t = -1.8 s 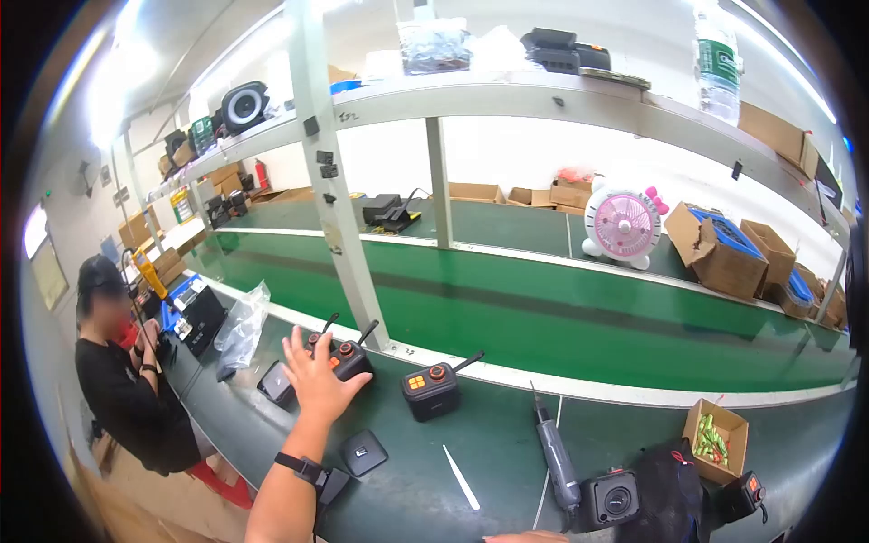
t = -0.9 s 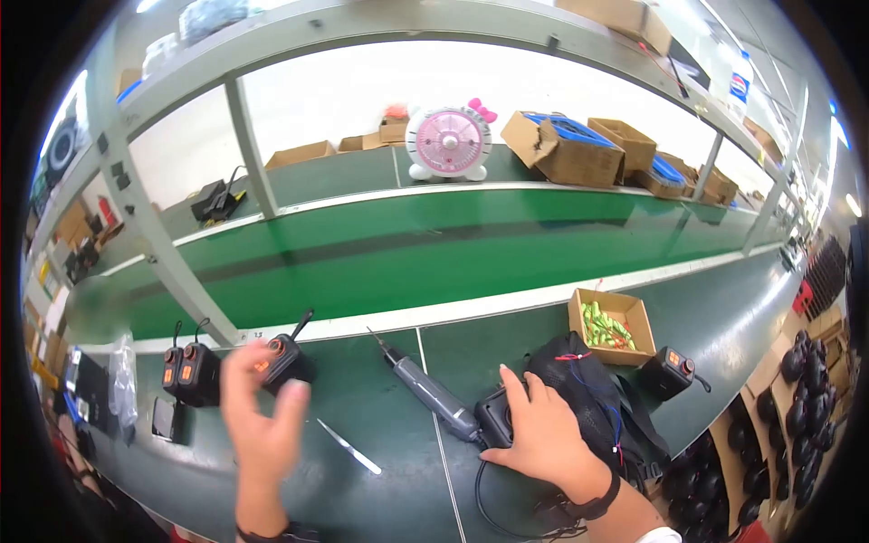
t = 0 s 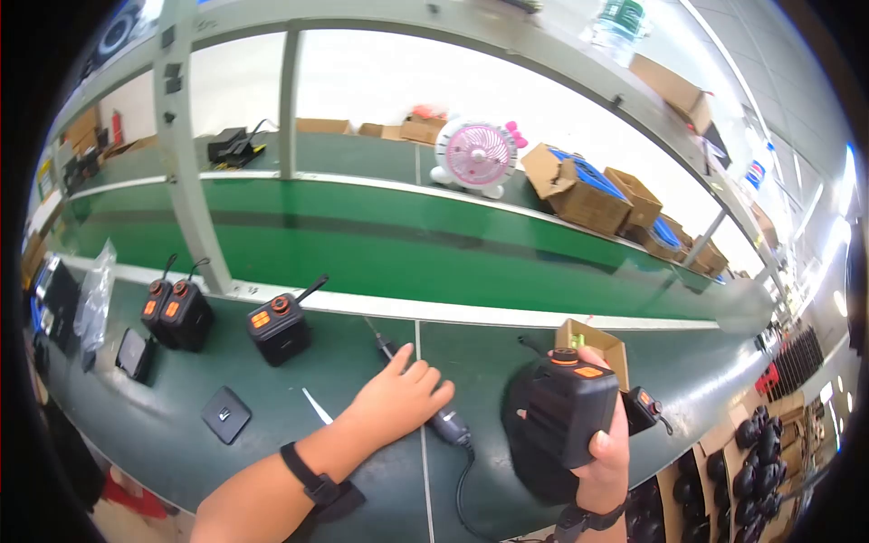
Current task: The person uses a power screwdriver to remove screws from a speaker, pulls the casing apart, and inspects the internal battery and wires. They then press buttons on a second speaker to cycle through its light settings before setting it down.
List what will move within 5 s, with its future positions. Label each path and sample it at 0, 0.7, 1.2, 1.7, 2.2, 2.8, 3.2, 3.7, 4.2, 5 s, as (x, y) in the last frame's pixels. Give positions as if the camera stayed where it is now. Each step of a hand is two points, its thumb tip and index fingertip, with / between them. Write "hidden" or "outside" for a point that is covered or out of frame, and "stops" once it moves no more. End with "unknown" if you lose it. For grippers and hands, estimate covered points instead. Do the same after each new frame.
black portable speaker: (570, 405) (395, 483) (389, 487) (388, 487) (397, 484) (389, 489) stops
grey power screwdriver: (428, 400) (190, 438) (274, 444) (288, 444) (369, 461) (346, 468) (340, 463) (409, 474) hidden hidden
left hand: (429, 399)/(446, 385) (219, 474)/(152, 409) (243, 467)/(322, 378) (323, 443)/(340, 408) (421, 471)/(424, 453) (401, 456)/(408, 458) (393, 450)/(404, 456) (412, 520)/(415, 492) (426, 535)/(412, 514) (445, 529)/(426, 517)
right hand: (598, 438)/(578, 350) (413, 512)/(382, 440) (398, 523)/(385, 445) (397, 519)/(386, 440) (398, 498)/(398, 465) (399, 517)/(389, 451) stops

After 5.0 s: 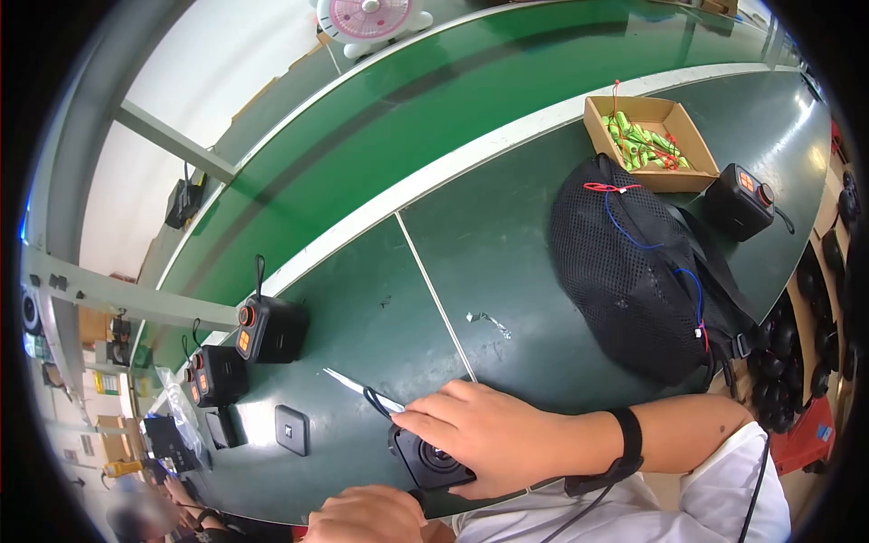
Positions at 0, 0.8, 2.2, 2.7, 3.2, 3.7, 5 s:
black portable speaker: (433, 455) (442, 454) (460, 448) (449, 450) (456, 443) (460, 445) (462, 469)
grey power screwdriver: hidden outside (310, 502) (390, 533) (404, 537) (389, 531) (520, 293)
left hand: outside outside (391, 498)/(426, 467) outside outside/(499, 525) outside/(517, 540) (509, 315)/(553, 252)
right hand: (461, 477)/(406, 419) (481, 483)/(423, 391) (487, 467)/(440, 404) (484, 466)/(440, 409) (490, 464)/(445, 414) (492, 459)/(456, 417) (574, 441)/(544, 399)

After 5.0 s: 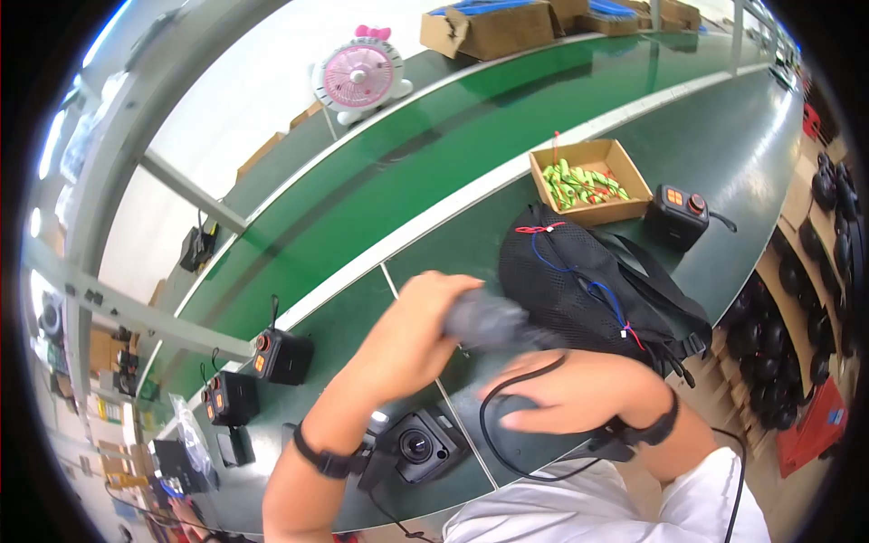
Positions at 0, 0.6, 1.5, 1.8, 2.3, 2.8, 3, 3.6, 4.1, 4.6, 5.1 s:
black portable speaker: (424, 447) (419, 438) (389, 419) (384, 426) (350, 419) (382, 426) (385, 427) (345, 433) (304, 445) (410, 439) (421, 450)
grey power screwdriver: (475, 319) (490, 311) (490, 311) (490, 311) (490, 311) (490, 311) (490, 311) (477, 292) (364, 415) (231, 467) (266, 447)
left hand: (454, 330)/(475, 280) (441, 477)/(390, 394) (429, 452)/(381, 380) (422, 457)/(374, 387) (425, 458)/(349, 377) (435, 459)/(383, 390) (434, 459)/(384, 392) (415, 461)/(366, 384) (331, 404)/(306, 360) (208, 468)/(244, 438) (250, 431)/(323, 405)
right hand: (512, 425)/(489, 394) (450, 469)/(411, 370) (430, 457)/(383, 368) (433, 458)/(380, 377) (420, 462)/(379, 434) (430, 454)/(391, 385) (432, 461)/(388, 382) (481, 326)/(476, 286) (384, 490)/(360, 376) (446, 465)/(388, 386) (447, 468)/(387, 405)

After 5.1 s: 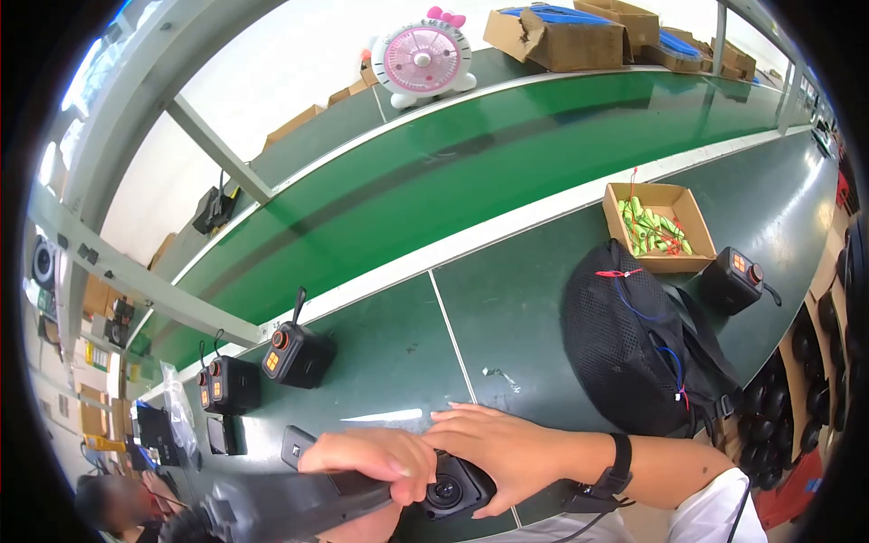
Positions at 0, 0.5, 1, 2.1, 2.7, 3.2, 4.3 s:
black portable speaker: (452, 486) (453, 488) (460, 489) (453, 487) (443, 483) (446, 476) (440, 446)
grey power screwdriver: (299, 500) (316, 504) (377, 492) (383, 498) (327, 522) (544, 317) (516, 323)
left hand: (293, 501)/(389, 468) (430, 516)/(417, 469) (488, 501)/(448, 444) outside/(442, 466) outside/(348, 505) (533, 372)/(525, 302) (456, 495)/(412, 397)
right hand: (478, 508)/(425, 438) (481, 506)/(425, 439) (480, 502)/(430, 443) (477, 500)/(432, 433) (479, 503)/(429, 432) (474, 505)/(429, 430) (461, 492)/(449, 384)

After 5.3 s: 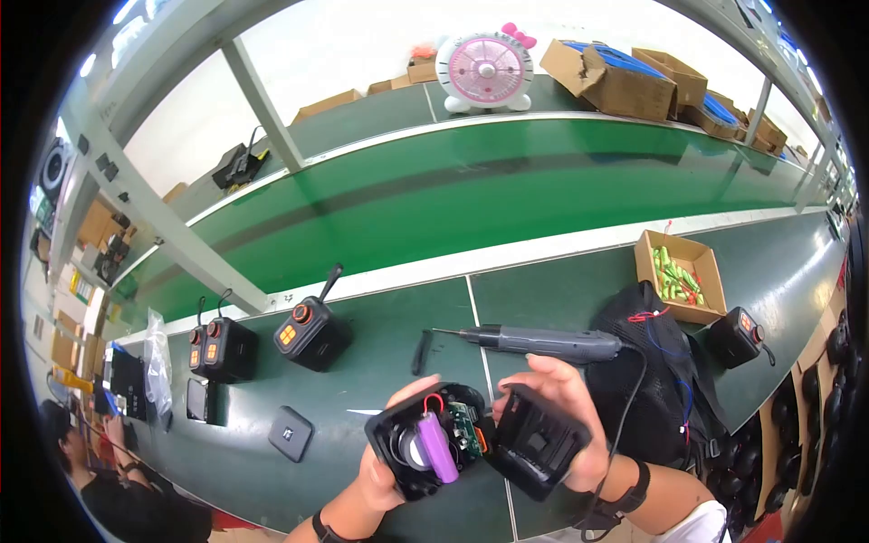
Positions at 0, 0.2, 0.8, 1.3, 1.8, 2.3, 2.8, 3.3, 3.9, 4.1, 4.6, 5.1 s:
black portable speaker: (428, 440) (408, 431) (422, 465) (446, 468) (455, 460) (450, 462) (442, 460) (445, 461) (443, 456) (457, 454) (466, 460) (461, 454)
black speaker back cover: (538, 441) (516, 432) hidden hidden hidden hidden hidden hidden hidden hidden hidden hidden
purple battery: (437, 447) (407, 438) (416, 468) (446, 470) (460, 462) (458, 457) (450, 464) (454, 465) (446, 465) (451, 465) (468, 463) (470, 456)
left hand: (397, 474)/(428, 376) (331, 418)/(433, 384) (363, 417)/(437, 425) (370, 396)/(395, 402) (408, 440)/(396, 415) (393, 435)/(409, 422) (381, 451)/(410, 429) (381, 448)/(410, 426) (397, 431)/(407, 415) (409, 417)/(416, 409) (421, 458)/(407, 423) (456, 489)/(441, 446)
right hand: (577, 467)/(531, 356) (560, 397)/(495, 378) (483, 515)/(459, 407) (472, 535)/(468, 409) (488, 505)/(478, 410) (495, 487)/(468, 443) (494, 503)/(460, 453) (489, 508)/(474, 440) (477, 519)/(463, 415) (471, 519)/(485, 404) (489, 516)/(476, 417) (489, 518)/(469, 424)

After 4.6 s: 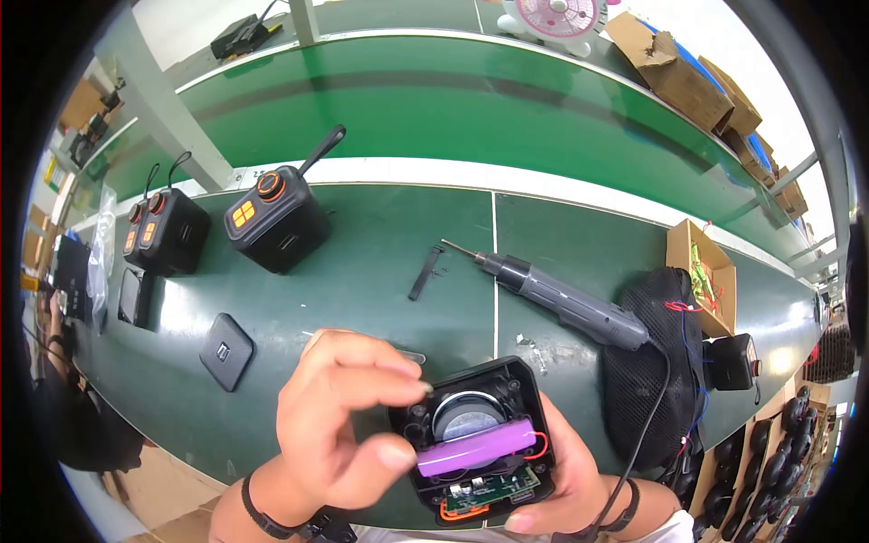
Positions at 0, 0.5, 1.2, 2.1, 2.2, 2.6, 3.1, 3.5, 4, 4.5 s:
purple battery: (475, 448) (485, 442) (462, 431) (455, 432) (455, 431) (462, 449) (465, 448) (474, 459) (463, 439) (469, 479)
left hand: (431, 450)/(409, 385) (468, 492)/(458, 430) (457, 457)/(447, 412) (452, 463)/(444, 414) (451, 465)/(444, 418) (440, 457)/(438, 423) (446, 460)/(447, 431) (446, 457)/(450, 429) (449, 456)/(447, 418) (465, 487)/(459, 448)
right hand: (501, 527)/(488, 381) (492, 524)/(475, 387) (477, 542)/(482, 381) (496, 517)/(467, 414) (500, 518)/(470, 414) (497, 539)/(467, 407) (495, 535)/(475, 398) (489, 538)/(474, 381) (477, 525)/(494, 372) outside/(492, 369)

